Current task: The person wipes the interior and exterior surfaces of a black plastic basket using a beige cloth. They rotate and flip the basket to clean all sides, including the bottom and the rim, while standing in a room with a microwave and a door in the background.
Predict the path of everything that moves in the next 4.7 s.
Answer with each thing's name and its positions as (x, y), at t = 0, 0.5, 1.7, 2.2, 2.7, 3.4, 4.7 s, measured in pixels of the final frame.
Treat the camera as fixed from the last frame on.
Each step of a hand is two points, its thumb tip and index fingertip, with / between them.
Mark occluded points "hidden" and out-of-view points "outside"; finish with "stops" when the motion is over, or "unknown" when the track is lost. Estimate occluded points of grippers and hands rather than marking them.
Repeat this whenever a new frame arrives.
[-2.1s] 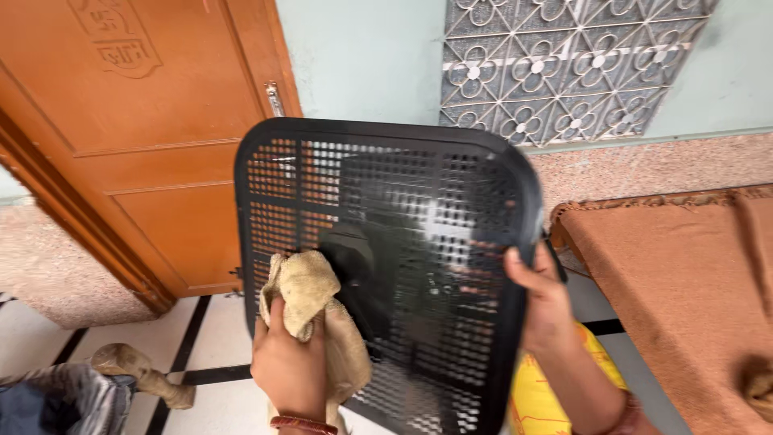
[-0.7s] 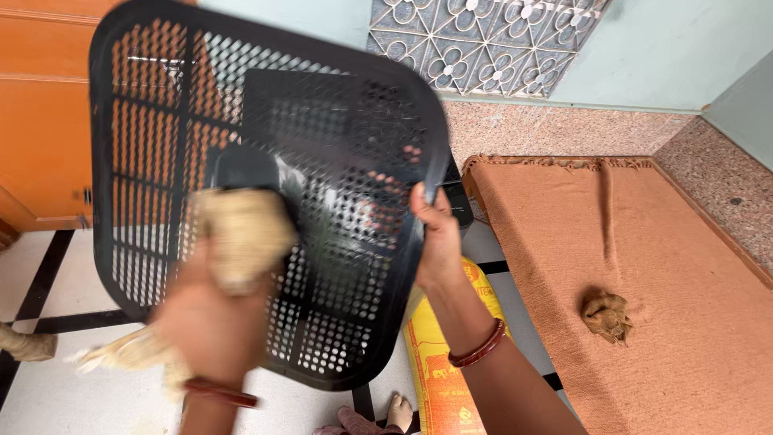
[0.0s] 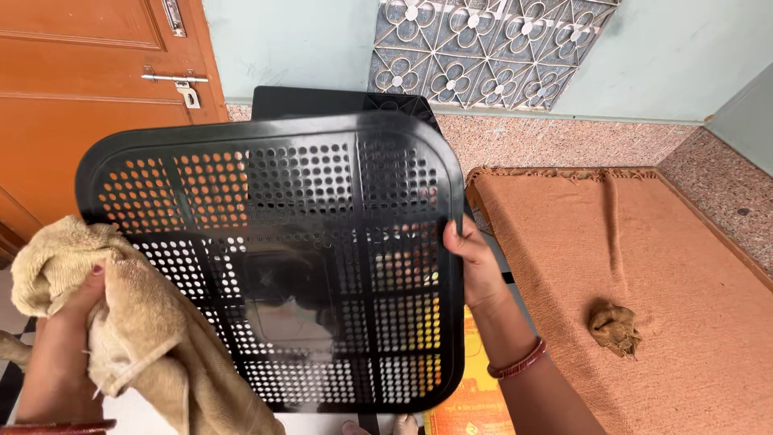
black perforated plastic basket panel: (290, 290) (254, 232) (235, 225) (244, 209) (236, 212) (189, 268) (267, 291)
beige cloth: (127, 314) (110, 322) (273, 270) (238, 281) (217, 274) (230, 229) (95, 298)
left hand: (93, 270)/(102, 248) (24, 297)/(62, 281) (299, 271)/(247, 247) (278, 276)/(206, 257) (253, 275)/(182, 259) (269, 240)/(187, 216) (67, 257)/(44, 247)
right hand: (447, 224)/(427, 218) (465, 192)/(398, 215) (379, 246)/(345, 235) (396, 245)/(351, 236) (389, 249)/(338, 244) (352, 282)/(327, 281) (435, 269)/(400, 262)

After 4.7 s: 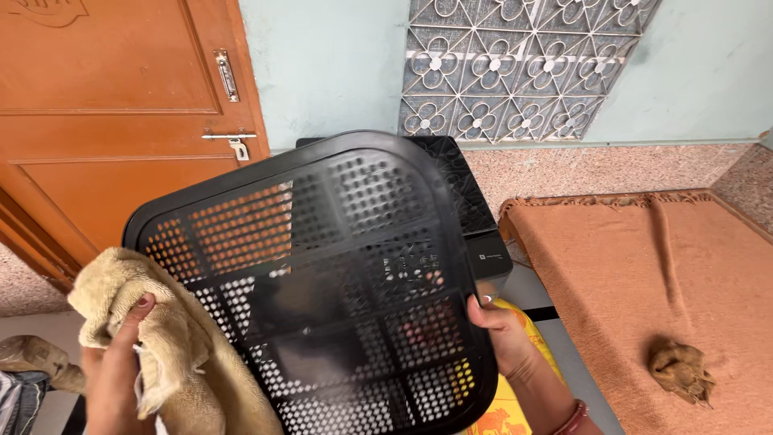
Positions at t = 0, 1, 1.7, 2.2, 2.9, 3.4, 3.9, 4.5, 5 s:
black perforated plastic basket panel: (308, 326) (304, 313) (306, 336) (309, 343) (246, 304) (278, 333) (313, 348) (353, 323) (428, 275)
beige cloth: (163, 338) (346, 283) (330, 282) (213, 314) (373, 345) (333, 303) (222, 256) (359, 252) (461, 258)
left hand: (142, 304)/(123, 296) (354, 301)/(318, 252) (322, 296)/(292, 243) (221, 301)/(205, 265) (330, 348)/(363, 308) (321, 312)/(312, 254) (225, 248)/(186, 240) (362, 271)/(335, 242) (463, 276)/(434, 236)
right hand: (465, 298)/(431, 293) (407, 284)/(397, 251) (407, 306)/(395, 269) (438, 318)/(427, 277) (411, 341)/(375, 295) (409, 338)/(396, 300) (421, 365)/(414, 349) (475, 366)/(462, 353) (551, 333)/(539, 317)

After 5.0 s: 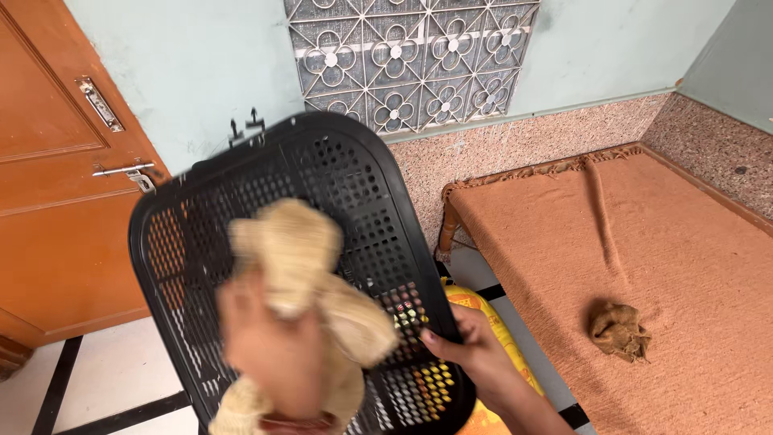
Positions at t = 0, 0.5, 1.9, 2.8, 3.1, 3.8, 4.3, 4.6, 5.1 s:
black perforated plastic basket panel: (290, 296) (324, 302) (299, 222) (336, 239) (307, 268) (281, 235) (230, 191) (240, 158) (200, 176)
beige cloth: (302, 278) (318, 282) (314, 234) (205, 225) (295, 184) (350, 205) (346, 215) (245, 296) (224, 316)
left hand: (310, 297)/(264, 261) (335, 271)/(263, 248) (215, 324)/(233, 310) (247, 325)/(256, 317) (233, 342)/(240, 326) (183, 333)/(196, 323) (137, 324)/(169, 303) (167, 311)/(174, 290) (126, 331)/(157, 302)
right hand: (421, 337)/(412, 321) (456, 315)/(445, 310) (356, 261)/(363, 223) (262, 282)/(241, 231) (318, 193)/(332, 144) (364, 220)/(385, 173) (364, 240)/(389, 199) (309, 336)/(314, 283) (297, 371)/(290, 306)

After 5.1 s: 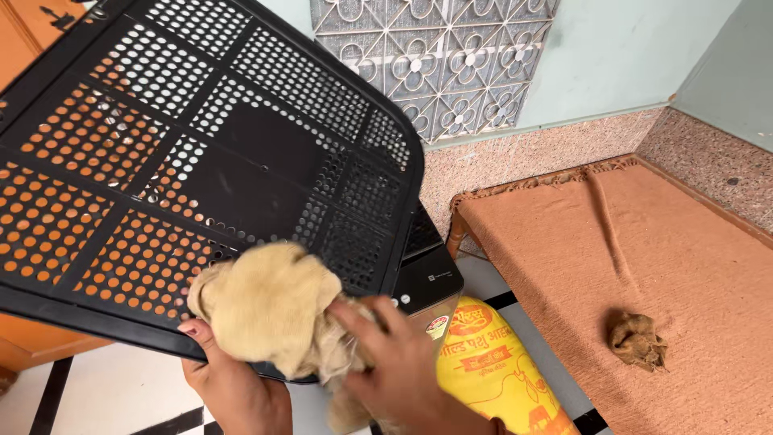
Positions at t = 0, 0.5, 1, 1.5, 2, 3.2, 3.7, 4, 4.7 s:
black perforated plastic basket panel: (256, 169) (224, 207) (244, 205) (291, 215) (309, 219) (357, 260) (338, 259) (338, 251) (323, 259)
beige cloth: (278, 312) (431, 192) (284, 272) (261, 264) (235, 248) (289, 198) (354, 210) (285, 237) (250, 291)
left hand: (184, 324)/(205, 297) (163, 339)/(184, 319) (185, 331)/(205, 316) (220, 320)/(226, 311) (223, 303)/(235, 300) (264, 317)/(269, 302) (244, 322)/(252, 307) (266, 316)/(251, 292) (196, 333)/(190, 312)
right hand: (350, 371)/(346, 302) (418, 229)/(454, 183) (323, 309)/(293, 259) (292, 307)/(266, 254) (263, 305)/(241, 250) (304, 233)/(305, 169) (347, 252)/(373, 200) (276, 318)/(271, 242) (437, 252)/(442, 255)

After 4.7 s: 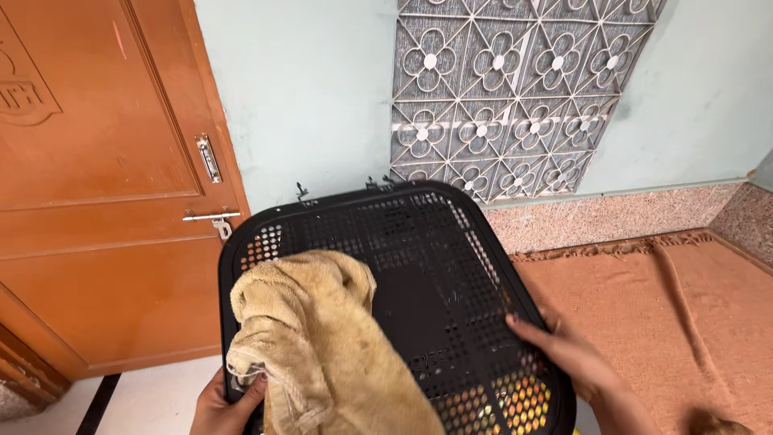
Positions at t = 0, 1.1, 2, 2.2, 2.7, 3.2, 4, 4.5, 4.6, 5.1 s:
black perforated plastic basket panel: (389, 314) (352, 339) outside outside outside (435, 430) (352, 311) (358, 309) (356, 311) (351, 314)
beige cloth: (314, 338) (426, 306) (507, 403) (476, 402) (472, 400) (484, 397) (420, 325) (315, 367) (307, 355) (395, 328)
left hand: (264, 378)/(258, 355) (425, 343)/(419, 278) (523, 415)/(484, 354) (482, 386)/(448, 355) (470, 373)/(434, 351) (484, 398)/(456, 367) (441, 350)/(413, 316) (315, 389)/(308, 342) (308, 369)/(297, 331) (385, 298)/(361, 273)
right hand: (511, 320)/(510, 318) (506, 390)/(499, 365) (564, 416)/(524, 433) (559, 410)/(519, 434) (567, 405)/(525, 423) (557, 389)/(517, 402) (459, 319)/(435, 323) (460, 313)/(428, 324) (458, 316)/(427, 326) (451, 318)/(429, 325)

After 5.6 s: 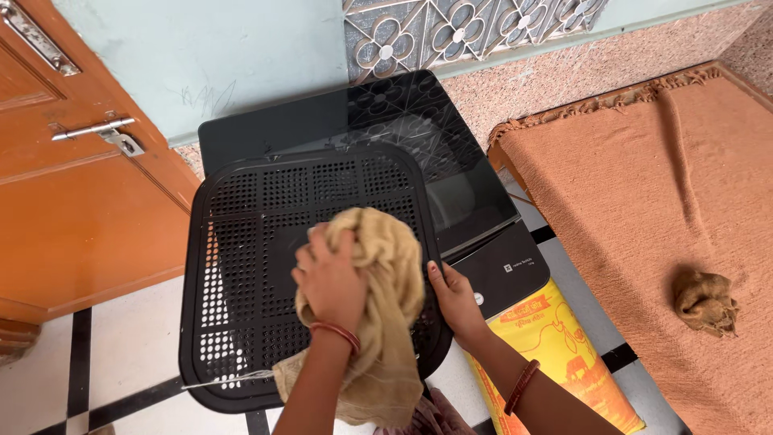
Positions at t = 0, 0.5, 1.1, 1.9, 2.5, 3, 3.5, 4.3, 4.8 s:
black perforated plastic basket panel: (312, 263) (307, 273) (304, 276) (308, 278) (305, 291) (301, 300) (287, 307) (209, 288) (324, 306)
beige cloth: (377, 284) (384, 288) (388, 270) (302, 271) (274, 346) (391, 370) outside outside (67, 425)
left hand: (363, 267)/(348, 238) (356, 243)/(332, 235) (388, 253)/(380, 207) (268, 236)/(230, 209) (266, 330)/(212, 302) (395, 409)/(380, 342) outside/(149, 433) outside outside/(15, 413)
right hand: (433, 264)/(415, 266) (428, 278)/(431, 258) (422, 281)/(432, 263) (421, 284)/(425, 270) (424, 284)/(428, 270) (418, 285)/(424, 269) (432, 264)/(414, 260) (421, 158)/(379, 159) (448, 233)/(418, 239)

